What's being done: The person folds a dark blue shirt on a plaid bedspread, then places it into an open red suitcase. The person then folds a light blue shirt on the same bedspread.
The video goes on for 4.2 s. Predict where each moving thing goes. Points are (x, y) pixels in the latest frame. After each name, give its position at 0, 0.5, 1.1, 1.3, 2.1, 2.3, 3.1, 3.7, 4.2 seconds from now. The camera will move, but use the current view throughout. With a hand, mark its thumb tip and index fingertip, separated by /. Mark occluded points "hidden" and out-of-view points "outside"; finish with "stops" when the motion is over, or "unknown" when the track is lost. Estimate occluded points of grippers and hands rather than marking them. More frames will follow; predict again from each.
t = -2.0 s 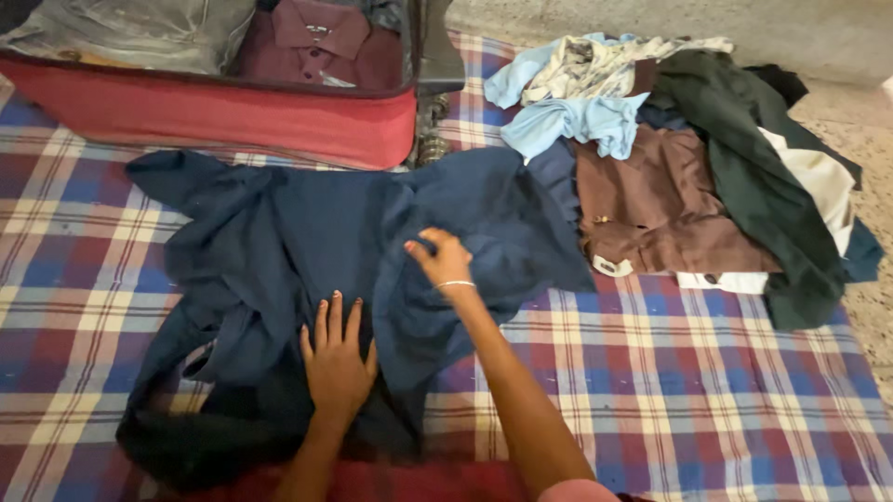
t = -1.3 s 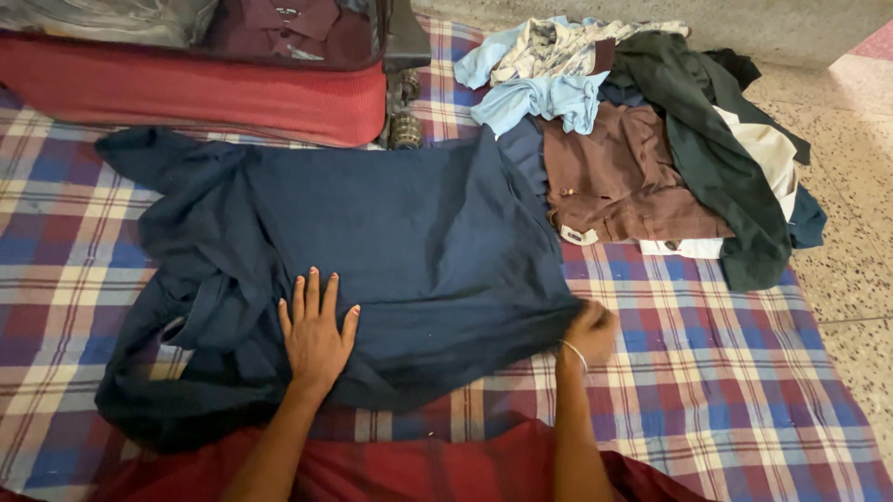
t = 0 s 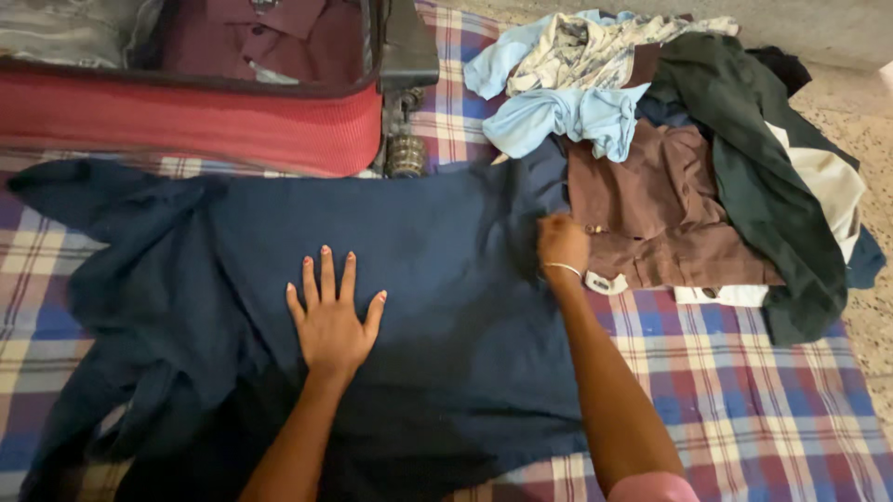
dark blue long-sleeved shirt: (335, 321) (342, 325) (342, 325) (342, 325) (349, 337) (334, 351) (338, 347) (342, 358) (341, 342)
left hand: (382, 295)/(350, 256) (375, 294)/(342, 256) (382, 314)/(350, 273) (388, 371)/(359, 326) (126, 396)/(35, 439) (32, 422)/(15, 449) (31, 446)/(17, 468) outside/(3, 456) outside
right hand: (546, 221)/(549, 225) (493, 287)/(520, 260) (531, 292)/(558, 273) (511, 310)/(537, 283) outside outside (125, 458)/(88, 439) (136, 415)/(128, 410) (142, 348)/(128, 295)

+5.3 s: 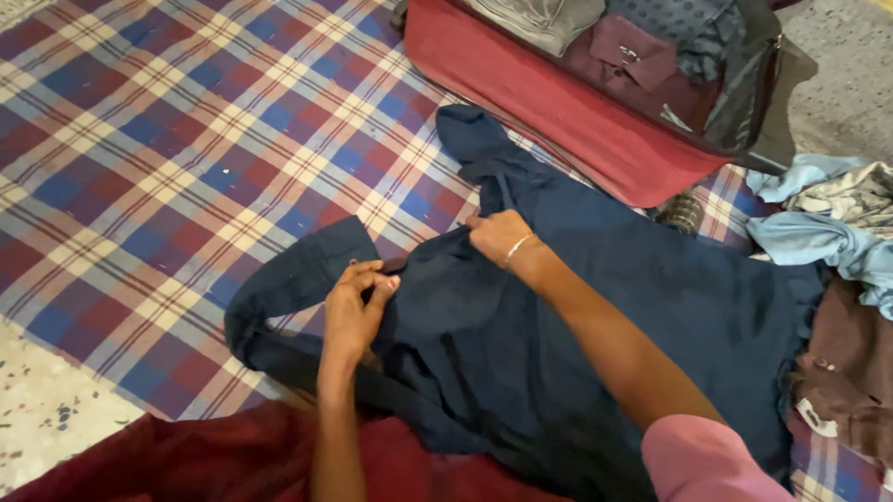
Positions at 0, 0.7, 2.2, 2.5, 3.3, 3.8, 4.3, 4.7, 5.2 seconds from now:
dark blue long-sleeved shirt: (558, 328) (543, 317) (532, 338) (537, 337) (530, 349) (527, 337) (518, 323) (522, 308) (508, 315)
left hand: (392, 282)/(387, 280) (325, 246)/(298, 249) (358, 310)/(333, 313) (309, 320)/(290, 319) (387, 307)/(336, 288) (448, 255)/(423, 230) (434, 163)/(396, 144) (433, 125)/(408, 114) (504, 191)/(524, 161)
right hand: (488, 245)/(483, 243) (422, 202)/(421, 154) (338, 459)/(318, 430) (355, 467)/(337, 423) (421, 390)/(445, 333) (481, 296)/(500, 266) (602, 234)/(615, 223) (613, 234)/(620, 234) (706, 271)/(714, 251)

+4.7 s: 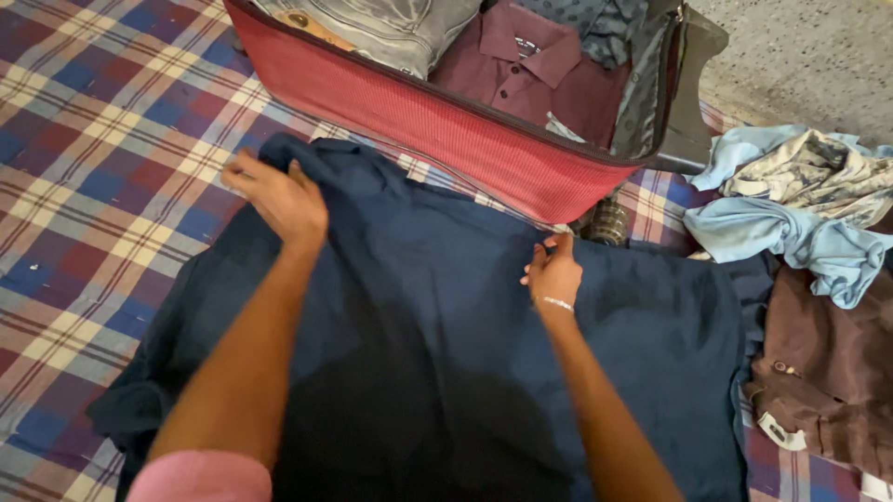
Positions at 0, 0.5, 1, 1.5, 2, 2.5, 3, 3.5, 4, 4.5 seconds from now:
dark blue long-sleeved shirt: (440, 356) (432, 358) (428, 350) (429, 405) (437, 408) (444, 402) (444, 402) (444, 402) (438, 401) (433, 437)
left hand: (300, 160)/(265, 151) (407, 218)/(423, 182) (403, 173)/(411, 156) (370, 317)/(369, 293) (371, 343)/(365, 327) (469, 307)/(450, 261) (467, 313)/(447, 267) (286, 276)/(241, 263) (281, 298)/(256, 269) (255, 294)/(246, 288)
right hand: (537, 247)/(545, 246) (642, 271)/(648, 248) (689, 267)/(695, 263) (692, 358)/(696, 353) (698, 367)/(723, 361) (668, 334)/(699, 314) (613, 331)/(651, 306) (415, 294)/(421, 271) (407, 225)/(420, 208) (657, 400)/(654, 378)

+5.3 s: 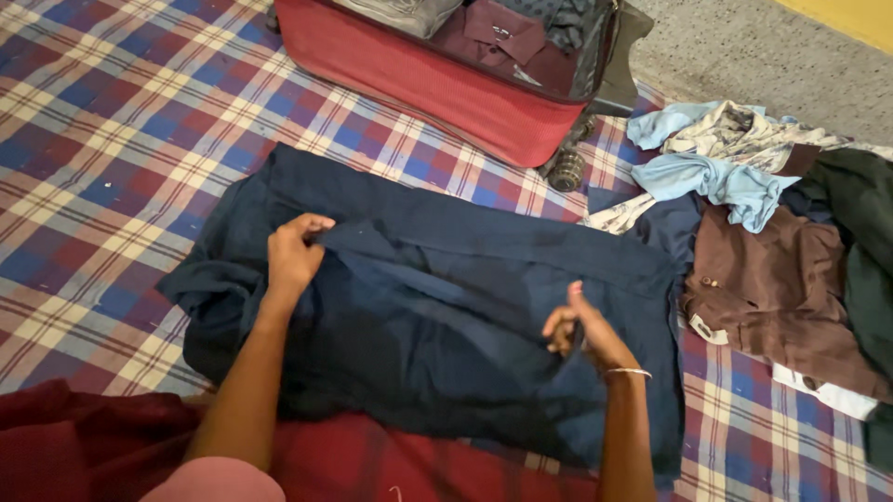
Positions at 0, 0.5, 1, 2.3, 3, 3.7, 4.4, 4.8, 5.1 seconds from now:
left hand: (317, 243)/(328, 220) (310, 247)/(325, 226) (299, 246)/(315, 242) (345, 289)/(345, 263) (344, 189)/(320, 197) (365, 191)/(344, 184) (325, 171)/(312, 175) (290, 191)/(265, 172) (298, 191)/(280, 194)
right hand: (575, 291)/(552, 332) (509, 378)/(518, 340) (588, 331)/(591, 317) (594, 310)/(602, 288) (620, 264)/(622, 281) (528, 259)/(527, 263) (407, 283)/(401, 288) (410, 293)/(408, 301) (406, 283)/(402, 289)

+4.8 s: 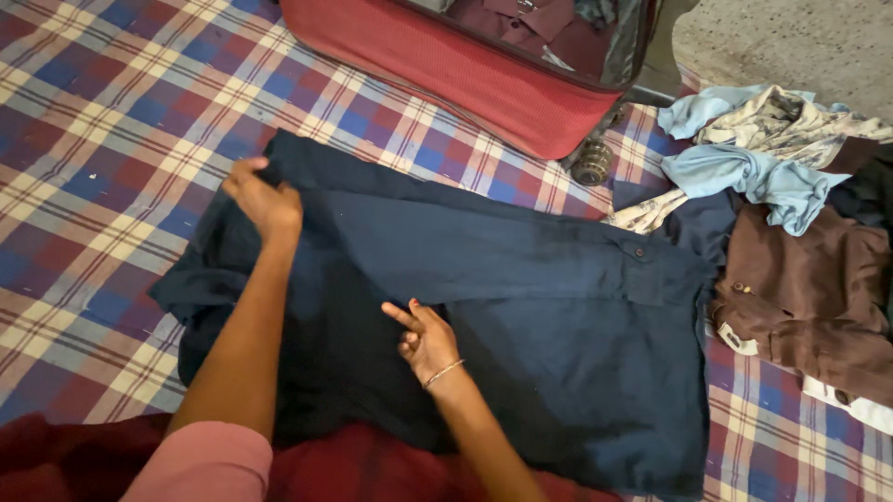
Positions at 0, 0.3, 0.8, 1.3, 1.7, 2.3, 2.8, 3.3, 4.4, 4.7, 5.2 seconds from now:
dark blue long-sleeved shirt: (446, 323) (448, 322) (442, 321) (442, 321) (442, 321) (442, 321) (434, 312) (449, 315) (424, 320) (423, 323) (455, 267)
left hand: (286, 183)/(259, 162) (295, 183)/(276, 186) (365, 196)/(365, 173) (349, 170)/(319, 144) (344, 167)/(316, 140) (396, 278)/(367, 236) (395, 289)/(358, 245) (382, 295)/(330, 256) (328, 168)/(345, 134) (336, 164)/(323, 149) (367, 93)/(356, 73)
right hand: (414, 297)/(412, 305) (410, 287)/(405, 293) (486, 257)/(486, 259) (558, 244)/(587, 221) (561, 243)/(590, 221) (602, 320)/(635, 310) (687, 346)/(706, 356) (710, 351)/(726, 361) (620, 267)/(640, 231) (622, 267)/(645, 252) (651, 222)/(676, 216)

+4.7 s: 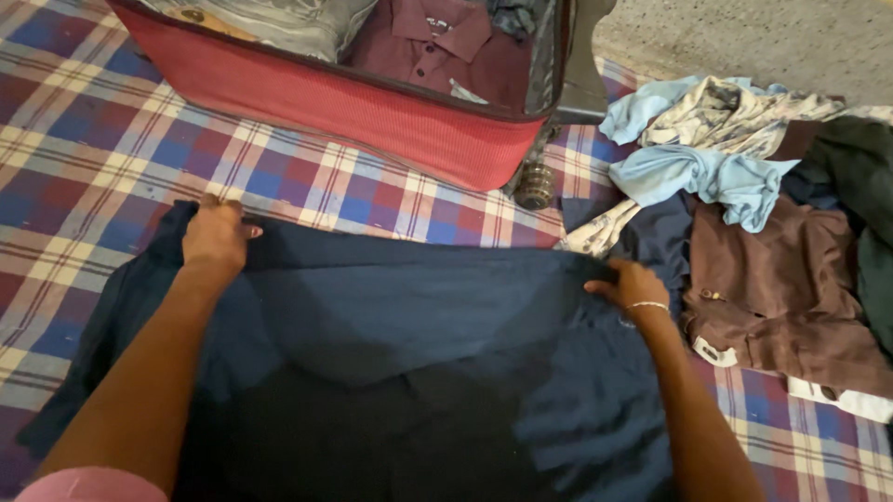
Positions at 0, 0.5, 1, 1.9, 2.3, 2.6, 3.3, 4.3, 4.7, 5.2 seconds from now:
dark blue long-sleeved shirt: (384, 383) (408, 317) (402, 320) (406, 314) (408, 321) (408, 321) (408, 321) (408, 321) (408, 321) (413, 307)
left hand: (258, 228)/(240, 214) (279, 146)/(261, 127) (367, 203)/(334, 174) (365, 206)/(334, 184) (364, 205)/(332, 182) (364, 207)/(327, 174) (243, 337)/(197, 315) (307, 366)/(275, 326) (399, 467)/(407, 395) (383, 435)/(406, 407)
right hand: (585, 286)/(607, 265) (607, 234)/(633, 222) (644, 242)/(659, 230) (691, 221)/(712, 208) (597, 251)/(620, 225) (583, 256)/(614, 233) (584, 349)/(616, 329) (526, 369)/(556, 345) (416, 477)/(410, 419) (636, 468)/(623, 429)

